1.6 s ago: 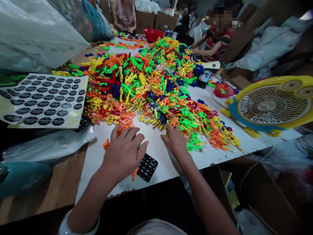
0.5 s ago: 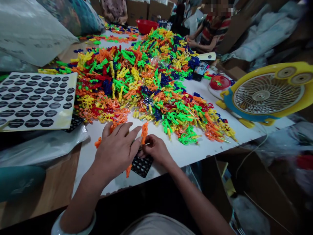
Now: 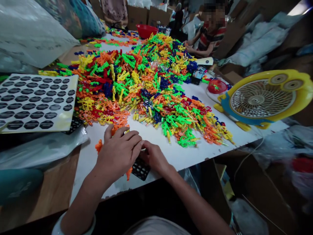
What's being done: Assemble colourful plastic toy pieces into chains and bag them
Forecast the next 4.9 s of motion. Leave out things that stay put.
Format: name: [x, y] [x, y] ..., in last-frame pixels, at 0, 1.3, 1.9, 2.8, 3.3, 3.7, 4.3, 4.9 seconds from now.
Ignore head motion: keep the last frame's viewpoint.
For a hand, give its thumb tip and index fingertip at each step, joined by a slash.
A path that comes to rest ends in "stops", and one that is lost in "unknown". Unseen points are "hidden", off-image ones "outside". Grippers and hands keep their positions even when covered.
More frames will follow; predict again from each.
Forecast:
green plastic toy piece: [167, 129] [164, 130] [154, 140] [139, 167] hidden hidden hidden hidden
green plastic toy piece: hidden hidden [166, 126] [166, 126] [170, 133] [148, 147] hidden hidden
yellow plastic toy piece: hidden [161, 136] [161, 136] [161, 136] [161, 136] [161, 136] [161, 136] [154, 135]
left hand: [142, 143]/[143, 140] [141, 142]/[144, 138] [141, 148]/[145, 136] [148, 148]/[144, 134] [152, 156]/[149, 139] [146, 152]/[149, 134] [147, 144]/[148, 128] [146, 145]/[144, 132]
right hand: [142, 150]/[141, 149] [164, 145]/[166, 150] [158, 153]/[159, 154] [164, 140]/[166, 137] [163, 140]/[164, 142] [139, 160]/[141, 155] unknown

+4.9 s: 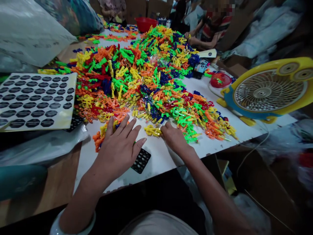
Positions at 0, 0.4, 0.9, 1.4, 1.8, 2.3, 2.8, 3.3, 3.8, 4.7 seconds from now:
yellow plastic toy piece: [153, 131] [154, 129] [146, 136] hidden hidden hidden hidden hidden hidden hidden
dark blue plastic toy piece: hidden hidden hidden hidden [160, 117] [162, 130] [139, 162] [132, 165] [116, 169] [116, 169]
green plastic toy piece: hidden hidden hidden hidden hidden hidden [186, 137] [186, 137] [186, 135] [135, 150]
left hand: [144, 141]/[142, 128] [144, 141]/[142, 128] [143, 139]/[141, 126] [143, 141]/[146, 124] [141, 139]/[145, 131] [142, 138]/[145, 130] [141, 139]/[144, 131] [140, 136]/[143, 129] [129, 135]/[133, 128] [131, 135]/[134, 126]
right hand: [163, 133]/[161, 131] [156, 140]/[159, 137] [138, 148]/[138, 144] [139, 147]/[136, 147] [158, 129]/[160, 127] [169, 138]/[172, 139] [137, 170]/[140, 163] [139, 168]/[136, 164] [186, 140]/[179, 134] [132, 156]/[130, 153]

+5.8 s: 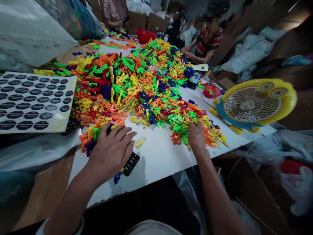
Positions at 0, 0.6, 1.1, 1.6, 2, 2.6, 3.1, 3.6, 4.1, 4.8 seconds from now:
green plastic toy piece: [183, 128] [152, 139] hidden hidden hidden hidden hidden hidden hidden hidden
green plastic toy piece: hidden [168, 127] [168, 127] [168, 129] [170, 142] [130, 144] hidden hidden hidden hidden
orange plastic toy piece: [176, 138] [176, 138] [176, 138] [176, 138] [176, 138] [176, 138] [159, 138] [146, 138] [139, 141] hidden
left hand: [134, 143]/[138, 134] [134, 143]/[138, 132] [137, 143]/[138, 132] [135, 142]/[137, 136] [135, 139]/[137, 134] [140, 145]/[137, 133] [138, 145]/[143, 137] [139, 146]/[141, 136] [138, 145]/[143, 129] [138, 142]/[139, 137]
right hand: [191, 130]/[189, 125] [143, 147]/[142, 151] unknown

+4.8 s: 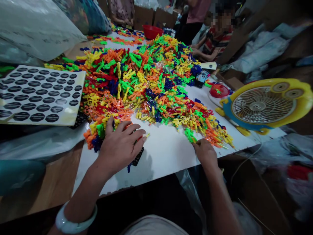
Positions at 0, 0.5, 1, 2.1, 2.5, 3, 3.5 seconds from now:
green plastic toy piece: [191, 136] [154, 152] hidden hidden hidden hidden hidden
yellow plastic toy piece: hidden hidden hidden [157, 140] [159, 136] [141, 146] hidden
left hand: [144, 138]/[146, 134] [148, 142]/[150, 133] [151, 147]/[149, 131] [147, 144]/[149, 131] stops
right hand: [194, 143]/[196, 143] [141, 160]/[140, 162] [145, 153]/[138, 148] [168, 143]/[169, 144] [161, 147]/[161, 147] [139, 154]/[138, 152] [174, 135]/[176, 135]

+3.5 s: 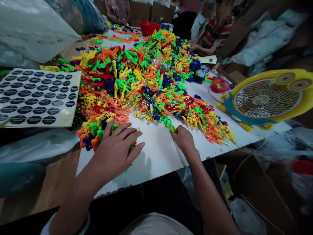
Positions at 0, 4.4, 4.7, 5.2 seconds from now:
clear plastic bag: hidden [91, 118] [101, 103] [100, 132]
right hand: [174, 133]/[176, 133] [113, 105]/[122, 98] [129, 84]/[132, 86] [111, 110]/[104, 100]

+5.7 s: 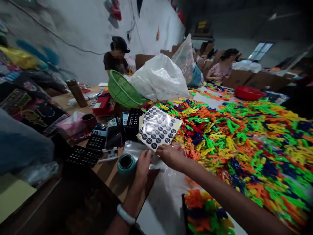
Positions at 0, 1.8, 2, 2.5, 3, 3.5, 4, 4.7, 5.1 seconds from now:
black perforated toy holder tray: [204, 217] [204, 217] [204, 217] outside outside outside outside outside outside
small oval sticker: [155, 146] [196, 135] [244, 178] outside outside outside hidden hidden hidden
right hand: [161, 155]/[156, 157] [201, 136]/[200, 138] [250, 182]/[247, 182] outside outside outside outside outside [253, 213]/[245, 197]

